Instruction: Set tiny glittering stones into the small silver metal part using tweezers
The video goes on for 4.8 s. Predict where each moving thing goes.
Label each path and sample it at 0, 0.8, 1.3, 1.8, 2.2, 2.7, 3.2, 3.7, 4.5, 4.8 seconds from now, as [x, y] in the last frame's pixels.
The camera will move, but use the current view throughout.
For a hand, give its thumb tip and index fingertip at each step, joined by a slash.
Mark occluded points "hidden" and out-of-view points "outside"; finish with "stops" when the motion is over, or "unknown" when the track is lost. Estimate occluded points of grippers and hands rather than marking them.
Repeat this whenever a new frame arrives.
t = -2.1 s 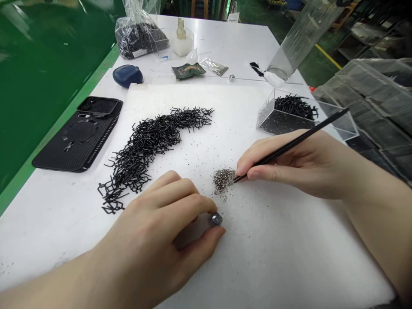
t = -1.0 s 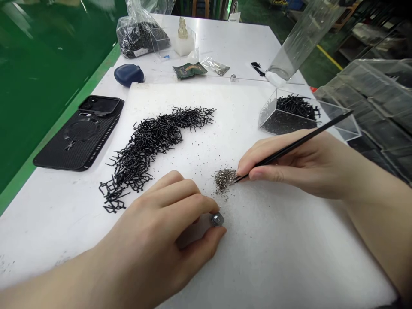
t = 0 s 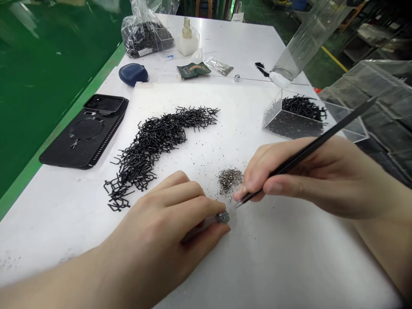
black tweezers: [305, 153] [294, 168] [294, 168] [292, 168] [292, 169] [293, 167] [323, 150] [295, 194] stops
small bent black rod: hidden hidden hidden hidden hidden hidden hidden hidden [195, 124] [243, 129]
left hand: [220, 211]/[227, 218] [221, 211]/[220, 224] [220, 213]/[219, 226] [222, 214]/[221, 222] [223, 215]/[221, 222] [221, 215]/[221, 219] [218, 213]/[225, 219] [210, 216]/[220, 220] [216, 227]/[227, 227] [211, 236]/[228, 228]
right hand: [252, 194]/[249, 196] [241, 213]/[238, 215] [240, 211]/[239, 216] [240, 207]/[238, 212] [241, 211]/[239, 218] [241, 210]/[239, 215] [255, 192]/[253, 196] [291, 164]/[269, 170] [205, 121]/[200, 131] [239, 132]/[232, 126]

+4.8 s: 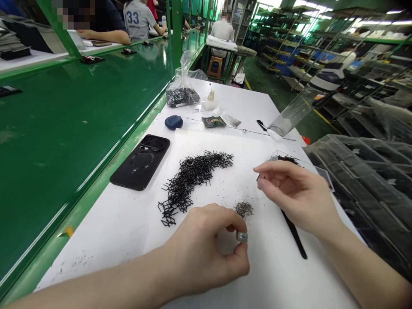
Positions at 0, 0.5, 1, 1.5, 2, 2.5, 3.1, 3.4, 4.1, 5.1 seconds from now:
small silver metal part: [241, 236] [242, 216] [244, 213] [246, 210] [248, 213] [247, 218] [247, 215] [247, 215] [247, 217] [246, 211]
small bent black rod: [259, 178] [264, 200] [258, 212] [254, 212] [255, 215] [257, 221] [258, 217] [258, 216] [257, 217] [258, 212]
left hand: [238, 248]/[250, 243] [240, 228]/[259, 212] [252, 226]/[248, 209] [261, 217]/[248, 204] [266, 221]/[250, 208] [265, 236]/[249, 217] [266, 231]/[248, 212] [267, 229]/[246, 212] [265, 229]/[247, 213] [265, 227]/[246, 206]
right hand: [256, 179]/[252, 175] [263, 203]/[270, 205] [262, 213]/[265, 216] [259, 209]/[267, 212] [261, 212]/[268, 216] [261, 222]/[269, 230] [258, 219]/[267, 222] [259, 218]/[266, 222] [260, 219]/[263, 228] [257, 215]/[261, 218]

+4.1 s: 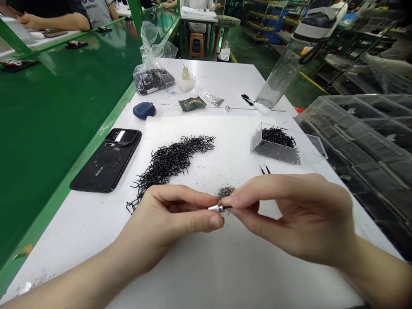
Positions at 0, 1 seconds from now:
right hand: [235, 208]/[231, 221] [232, 203]/[231, 208]

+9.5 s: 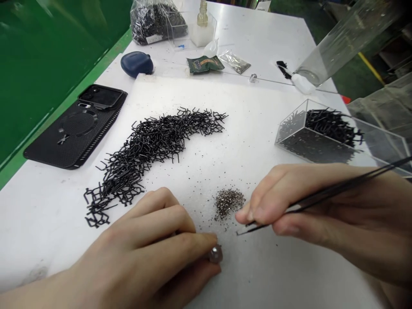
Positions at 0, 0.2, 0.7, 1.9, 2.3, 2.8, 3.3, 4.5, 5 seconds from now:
black tweezers: [325, 194] [317, 209] [313, 225] [311, 217] [314, 216] [329, 199] [341, 176] [334, 178] [333, 177]
left hand: [205, 244]/[225, 257] [215, 250]/[213, 268] [213, 248]/[215, 267] [211, 249]/[215, 266] [213, 249]/[218, 266] [214, 249]/[214, 263] [207, 244]/[224, 258] [210, 248]/[225, 261] [209, 247]/[220, 264]
right hand: [257, 232]/[262, 232] [240, 259]/[236, 264] [234, 266]/[227, 267] [235, 267]/[231, 272] [235, 268]/[231, 273] [247, 231]/[249, 235] [251, 208]/[250, 206] [250, 212]/[250, 210] [250, 211]/[250, 209]

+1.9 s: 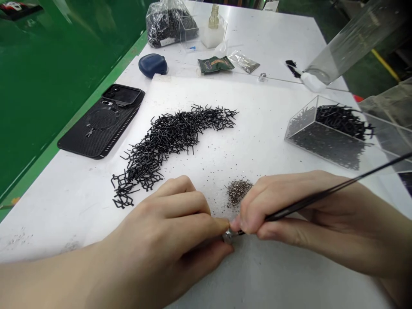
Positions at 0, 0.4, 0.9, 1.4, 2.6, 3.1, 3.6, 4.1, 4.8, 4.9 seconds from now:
black tweezers: [321, 196] [323, 195] [337, 178] [348, 161] [342, 163] [342, 162] [343, 161] [326, 194] [323, 195] [322, 197]
left hand: [225, 230]/[229, 245] [227, 230]/[231, 244] [228, 230]/[228, 242] [221, 227]/[237, 238] [224, 230]/[238, 241] [222, 229]/[233, 243] [221, 232]/[230, 246] [225, 232]/[226, 248] [225, 232]/[230, 249] [225, 231]/[230, 247]
right hand: [249, 242]/[247, 244] [248, 243]/[246, 245] [260, 211]/[263, 212] [263, 193]/[262, 191] [261, 197]/[261, 195] [261, 196]/[261, 194] [263, 192]/[267, 192] [249, 238]/[245, 239] [248, 243]/[247, 243] [247, 243]/[245, 245]

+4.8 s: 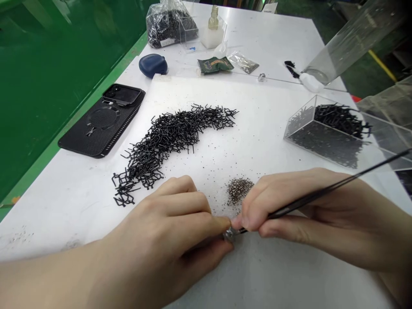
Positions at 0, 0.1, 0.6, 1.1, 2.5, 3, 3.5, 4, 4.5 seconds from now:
black tweezers: [321, 192] [321, 194] [336, 156] [341, 163] [322, 191] [323, 188] [368, 169] [294, 197] [294, 197]
left hand: [226, 230]/[230, 247] [225, 229]/[230, 245] [223, 231]/[231, 244] [224, 230]/[238, 237] [228, 231]/[227, 244] [225, 227]/[229, 243] [224, 230]/[235, 237] [219, 228]/[235, 228] [240, 265]/[238, 241]
right hand: [248, 240]/[247, 240] [247, 240]/[245, 241] [262, 192]/[263, 190] [262, 195]/[260, 195] [252, 243]/[245, 241] [253, 237]/[250, 240] [278, 159]/[277, 165] [304, 173]/[283, 179] [196, 187]/[186, 201]

